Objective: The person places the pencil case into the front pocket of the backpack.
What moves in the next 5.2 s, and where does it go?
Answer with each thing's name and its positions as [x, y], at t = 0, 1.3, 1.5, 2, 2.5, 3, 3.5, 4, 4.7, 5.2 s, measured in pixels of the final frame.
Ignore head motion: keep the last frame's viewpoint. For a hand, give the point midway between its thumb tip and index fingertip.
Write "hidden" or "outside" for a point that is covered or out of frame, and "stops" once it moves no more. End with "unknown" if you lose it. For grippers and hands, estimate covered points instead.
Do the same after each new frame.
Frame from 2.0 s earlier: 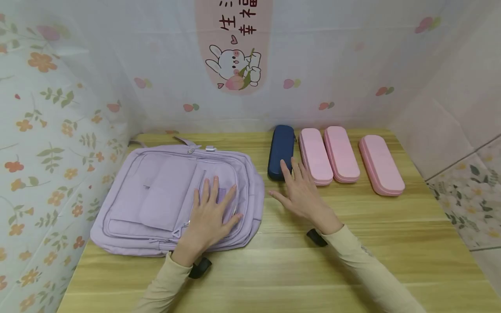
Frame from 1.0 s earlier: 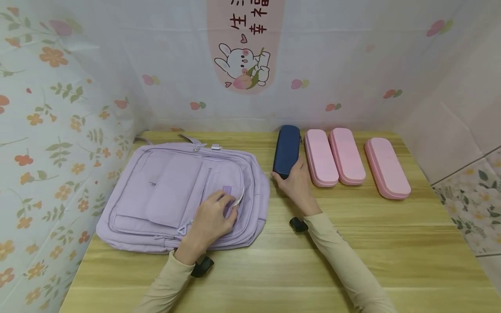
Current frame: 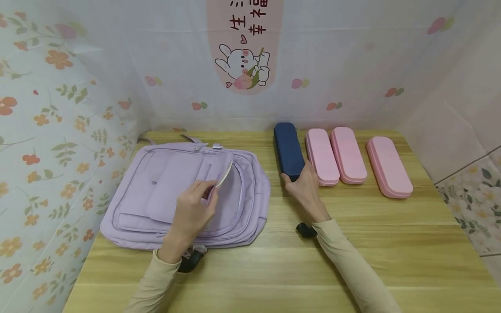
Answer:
navy blue pencil case: [289, 150] [243, 182] [236, 186] [224, 199] [213, 203] [206, 203] [207, 202] stops
left hand: [218, 187] [191, 170] [190, 170] [187, 169] [188, 169] [188, 170] [190, 172] [193, 174] stops
right hand: [296, 165] [260, 197] [255, 200] [243, 207] [233, 204] [222, 202] [227, 199] [249, 196] [293, 176] [319, 169]

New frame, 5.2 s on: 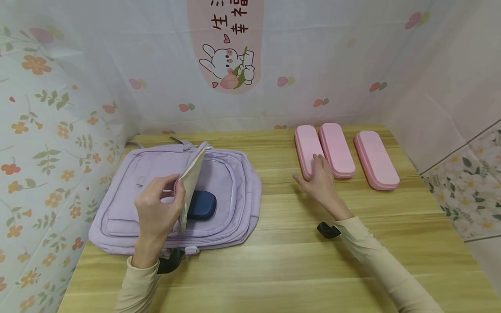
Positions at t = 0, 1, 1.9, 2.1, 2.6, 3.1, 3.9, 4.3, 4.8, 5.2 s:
pink pencil case: [310, 152] [309, 152] [299, 149] [293, 149] [275, 154] [250, 168] [233, 183] [228, 177] [216, 174] [211, 174]
right hand: [308, 165] [316, 168] [312, 169] [306, 170] [291, 174] [271, 187] [260, 193] [257, 183] [244, 176] [234, 177]

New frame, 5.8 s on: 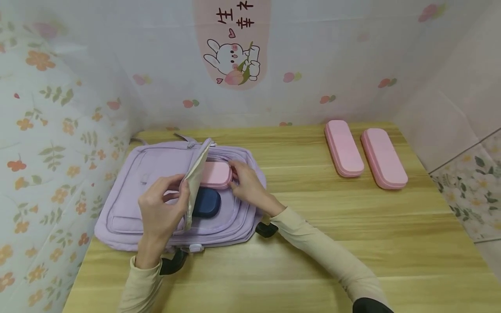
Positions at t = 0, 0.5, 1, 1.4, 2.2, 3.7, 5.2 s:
pink pencil case: [213, 174] [215, 175] [224, 172] stops
pink pencil case: [344, 148] [344, 148] [344, 148] [344, 148] [346, 147] [341, 148] [281, 163]
left hand: [186, 180] [190, 180] [192, 180] [195, 181] [202, 185] stops
right hand: [231, 173] [226, 172] [251, 161] [279, 157] [338, 155] [354, 165] [307, 178]

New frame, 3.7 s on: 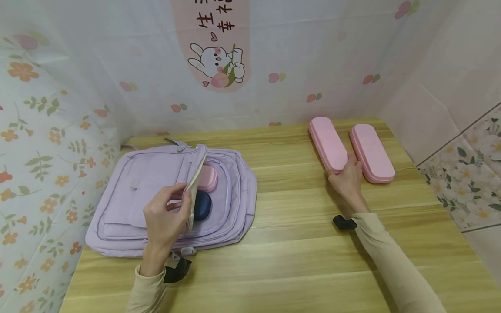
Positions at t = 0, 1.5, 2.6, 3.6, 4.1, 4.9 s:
pink pencil case: [329, 145] [269, 162] [237, 192] [227, 191] [217, 190] [209, 194]
right hand: [342, 162] [295, 176] [269, 199] [263, 192] [250, 192] [233, 198]

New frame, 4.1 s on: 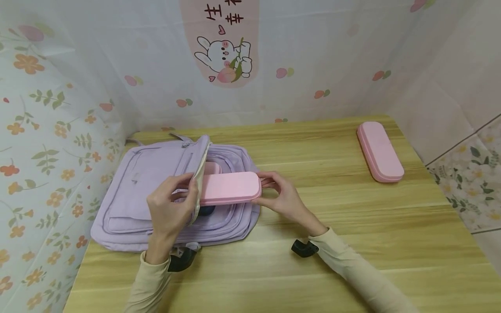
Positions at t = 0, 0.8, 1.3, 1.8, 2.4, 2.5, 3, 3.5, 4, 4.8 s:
pink pencil case: [224, 188] [216, 191] [211, 190] [212, 191] [215, 195] stops
left hand: [195, 179] [196, 179] [199, 179] [202, 178] [204, 183] [205, 183] [206, 186] stops
right hand: [257, 190] [239, 195] [226, 194] [223, 195] [251, 181] [257, 179] [287, 162] [322, 154] [362, 150] [392, 164]

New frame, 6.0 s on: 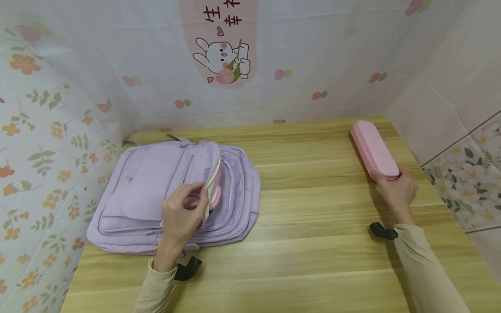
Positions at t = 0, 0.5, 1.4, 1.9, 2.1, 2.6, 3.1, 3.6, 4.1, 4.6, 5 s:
pink pencil case: [375, 150] [363, 144] [321, 139] [294, 149] [284, 155] [262, 165] [248, 169] [240, 167] [230, 166] [225, 169] [223, 169]
right hand: [390, 170] [379, 165] [342, 160] [321, 166] [313, 169] [294, 174] [279, 172] [271, 167] [252, 168] [243, 172] [232, 173]

